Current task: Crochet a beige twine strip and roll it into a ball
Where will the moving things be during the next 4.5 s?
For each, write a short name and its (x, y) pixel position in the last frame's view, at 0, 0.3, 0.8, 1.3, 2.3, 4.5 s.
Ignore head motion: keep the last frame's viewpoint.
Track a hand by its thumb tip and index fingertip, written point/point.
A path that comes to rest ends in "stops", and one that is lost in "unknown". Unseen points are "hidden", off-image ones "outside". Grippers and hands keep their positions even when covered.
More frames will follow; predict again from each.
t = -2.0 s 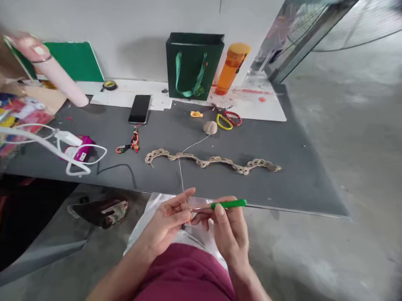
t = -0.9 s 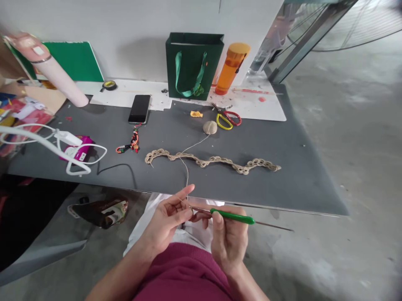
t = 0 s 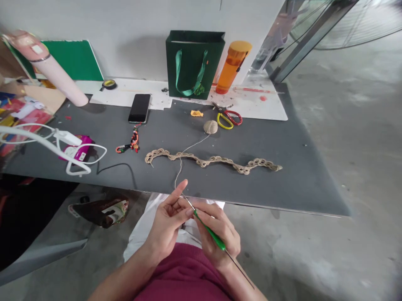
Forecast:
green-handled crochet hook: (212, 235) (232, 215) (216, 204) (199, 193) (145, 145) (160, 132)
thin beige twine chain: (192, 213) (192, 214) (199, 216) (180, 209) (196, 157) (212, 155)
left hand: (195, 209)/(186, 183) (193, 211)/(188, 185) (201, 220)/(197, 190) (178, 203)/(182, 189) (132, 152)/(134, 145) unknown
right hand: (196, 220)/(195, 217) (215, 214)/(209, 210) (207, 207)/(202, 209) (184, 215)/(174, 217) (284, 153)/(280, 166) (295, 149)/(286, 152)

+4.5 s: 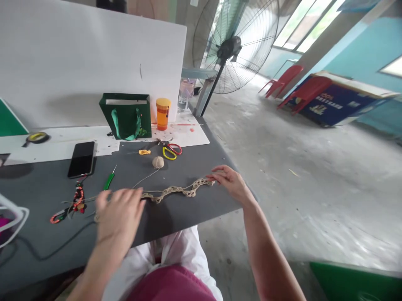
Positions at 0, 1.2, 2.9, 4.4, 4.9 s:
beige crocheted lace strip: (165, 193) (153, 198) (178, 189) stops
thin beige twine chain: (163, 191) (150, 201) (180, 190) stops
right hand: (212, 173)/(211, 174) (212, 186)/(208, 190) unknown

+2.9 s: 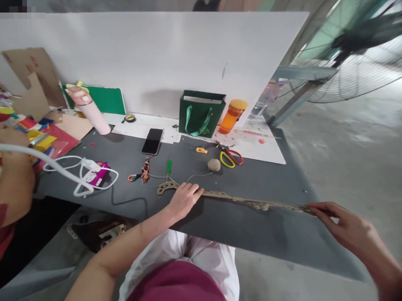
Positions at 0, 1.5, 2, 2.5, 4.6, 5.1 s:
beige crocheted lace strip: (232, 199) (229, 197) (230, 197) (229, 197) (222, 196) (219, 195)
thin beige twine chain: (232, 201) (229, 200) (229, 199) (229, 200) (219, 199) (216, 198)
left hand: (196, 194)/(202, 191) (167, 190)/(174, 188) (166, 187)/(171, 185) (162, 188)/(170, 183) (151, 189)/(165, 188) (148, 188)/(162, 183)

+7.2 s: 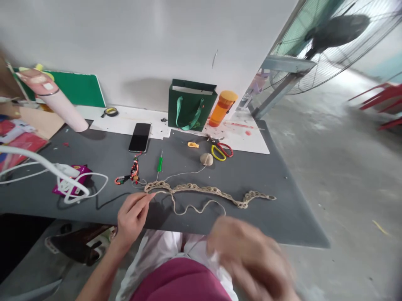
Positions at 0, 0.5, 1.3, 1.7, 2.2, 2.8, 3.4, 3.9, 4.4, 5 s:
beige crocheted lace strip: (204, 189) (208, 189) (242, 188) (251, 188) stops
thin beige twine chain: (187, 207) (182, 209) (185, 207) (193, 207) (189, 208) (206, 213) (220, 212) (216, 215) (216, 211) (211, 214)
left hand: (145, 199)/(154, 195) (140, 201)/(149, 197) (129, 200)/(137, 187) (133, 206)/(136, 206) (143, 205)/(144, 208) (172, 224)/(164, 234) (156, 211)/(173, 193) (121, 206)/(131, 214) unknown
right hand: (218, 238)/(205, 235) (224, 191)/(222, 192) (236, 194)/(236, 188) (164, 207)/(162, 212) (162, 217)/(160, 223) (166, 220)/(170, 226) (190, 229)/(188, 229) (204, 226)/(203, 228) (188, 224)/(189, 229) (182, 222)/(184, 230)

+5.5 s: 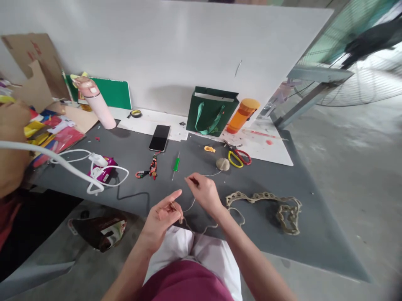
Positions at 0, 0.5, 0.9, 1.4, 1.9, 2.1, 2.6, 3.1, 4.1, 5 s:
green-handled crochet hook: (177, 164) (173, 163) (213, 187) (234, 221) (232, 223) (231, 222) (232, 222) (230, 224) (229, 236) (231, 230)
thin beige twine chain: (208, 227) (198, 233) (205, 230) (203, 233) (203, 234) (203, 234) (203, 234) (204, 236) stops
left hand: (181, 211)/(181, 191) (180, 211)/(174, 187) (190, 212)/(185, 188) (196, 216)/(189, 189) (197, 218)/(190, 190) (198, 218)/(191, 190) (198, 217)/(191, 191) (200, 218)/(193, 192) (207, 217)/(185, 185) (207, 222)/(195, 193)
right hand: (186, 179)/(186, 184) (176, 168)/(177, 167) (205, 184)/(208, 179) (224, 217)/(220, 217) (221, 218)/(216, 219) (220, 219)/(214, 219) (220, 218)/(215, 217) (218, 220)/(214, 218) (211, 222)/(205, 215) (216, 223)/(209, 220)

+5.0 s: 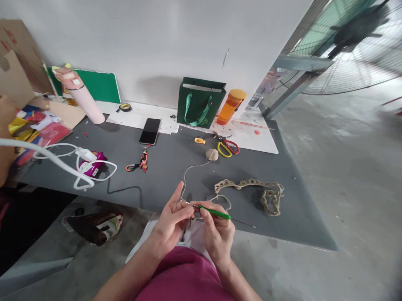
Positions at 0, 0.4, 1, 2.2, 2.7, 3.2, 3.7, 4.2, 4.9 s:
green-handled crochet hook: (214, 212) (226, 209) (208, 224) (209, 210) (197, 197) (154, 171) (150, 173) (190, 194) (213, 208)
thin beige twine chain: (192, 219) (192, 219) (219, 196) (223, 195) (221, 196) (193, 194) (198, 197) (228, 208) (221, 199)
left hand: (193, 207)/(184, 182) (191, 208)/(185, 182) (188, 204)/(177, 179) (191, 208)/(174, 180) (185, 200)/(163, 174) (146, 177)/(124, 165) (144, 178)/(131, 167) (177, 193)/(170, 176) (193, 204)/(177, 176)
right hand: (201, 208)/(195, 205) (214, 207)/(208, 206) (196, 214)/(188, 209) (195, 210)/(192, 209) (189, 208)/(178, 213) (239, 203)/(239, 206) (252, 196)/(251, 197) (191, 207)/(190, 189) (197, 206)/(193, 204)

